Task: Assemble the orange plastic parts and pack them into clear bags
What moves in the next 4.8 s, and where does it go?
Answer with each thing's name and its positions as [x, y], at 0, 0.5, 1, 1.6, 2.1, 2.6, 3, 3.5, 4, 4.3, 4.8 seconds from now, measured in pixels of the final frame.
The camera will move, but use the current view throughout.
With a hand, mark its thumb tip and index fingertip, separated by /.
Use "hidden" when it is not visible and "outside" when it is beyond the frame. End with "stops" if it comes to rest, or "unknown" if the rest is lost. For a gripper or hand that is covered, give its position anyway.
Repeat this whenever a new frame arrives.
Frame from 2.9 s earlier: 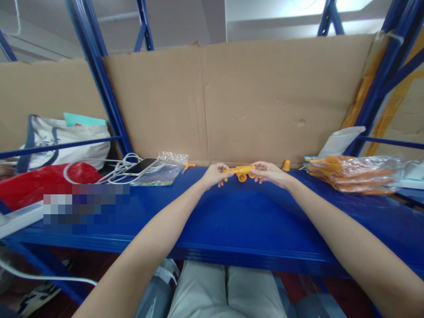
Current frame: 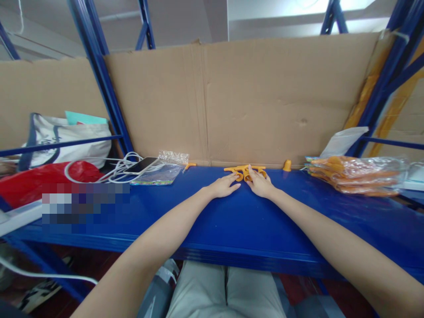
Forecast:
orange T-handle with metal screw: [189, 165] [189, 165] [189, 165] [204, 168] [219, 176] [220, 177] [221, 178] [219, 174] [219, 176] [219, 175] [224, 179]
left hand: [240, 185]/[240, 178] [217, 171]/[215, 167] unknown
right hand: [248, 180]/[246, 166] [248, 180]/[248, 165] [248, 180]/[246, 168] [248, 181]/[246, 169] [247, 181]/[245, 169] [255, 176]/[246, 163] [283, 162]/[280, 151] [281, 169]/[282, 165] [279, 168]/[281, 164] [282, 166]/[283, 163] [280, 169]/[280, 169]

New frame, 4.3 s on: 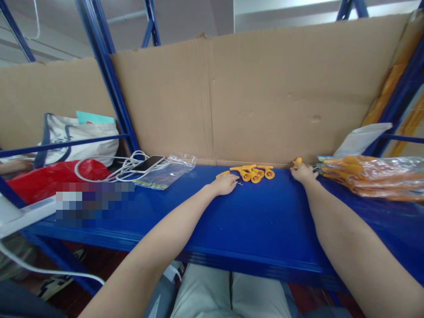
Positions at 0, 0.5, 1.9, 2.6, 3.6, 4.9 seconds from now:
orange plastic sheath: [297, 162] [298, 164] [280, 163] [258, 173] [253, 174] [252, 171]
left hand: [236, 182]/[240, 179] [232, 180]/[233, 175] [221, 180]/[224, 177] [225, 178]/[228, 173] [228, 178]/[232, 175] [234, 176]/[235, 172]
right hand: [291, 166]/[292, 162] [289, 169]/[289, 169] [281, 168]/[279, 159] [261, 177]/[253, 171] [257, 177]/[250, 172] [255, 173]/[254, 169]

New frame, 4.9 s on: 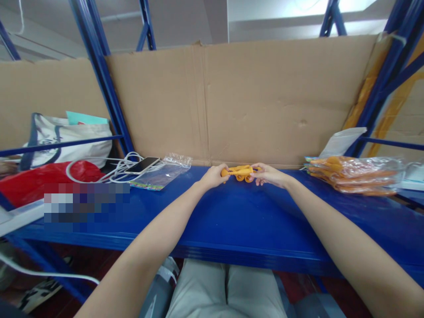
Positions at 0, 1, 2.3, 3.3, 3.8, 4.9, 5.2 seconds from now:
orange T-handle with metal screw: [227, 173] [227, 175] [227, 174] [228, 175] [228, 175] [227, 174] [230, 164]
left hand: [228, 176]/[229, 172] [228, 178]/[230, 174] [229, 178]/[230, 173] [229, 178]/[230, 172] [229, 178]/[230, 173] [228, 177]/[229, 173] [229, 173]/[229, 162]
right hand: [248, 173]/[247, 169] [248, 177]/[250, 173] [248, 172]/[248, 176] [247, 168]/[251, 181] [247, 168]/[250, 181] [247, 172]/[247, 173] [249, 163]/[250, 161]

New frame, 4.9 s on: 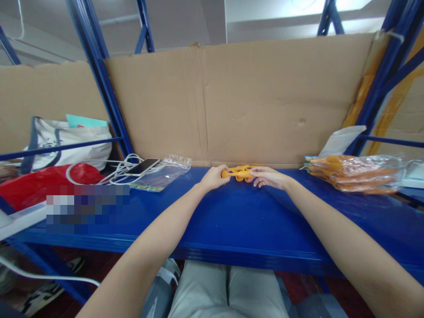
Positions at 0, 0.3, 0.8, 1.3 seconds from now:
orange T-handle with metal screw: [227, 174] [230, 164] [253, 165] [250, 167]
orange plastic sheath: [244, 174] [245, 163] [245, 159] [245, 164]
left hand: [228, 178]/[229, 173] [229, 174]/[228, 163] [241, 185]/[244, 176] [249, 189]/[252, 183]
right hand: [247, 172]/[247, 173] [248, 163]/[250, 161] [253, 168]/[251, 162] [252, 171]/[248, 168]

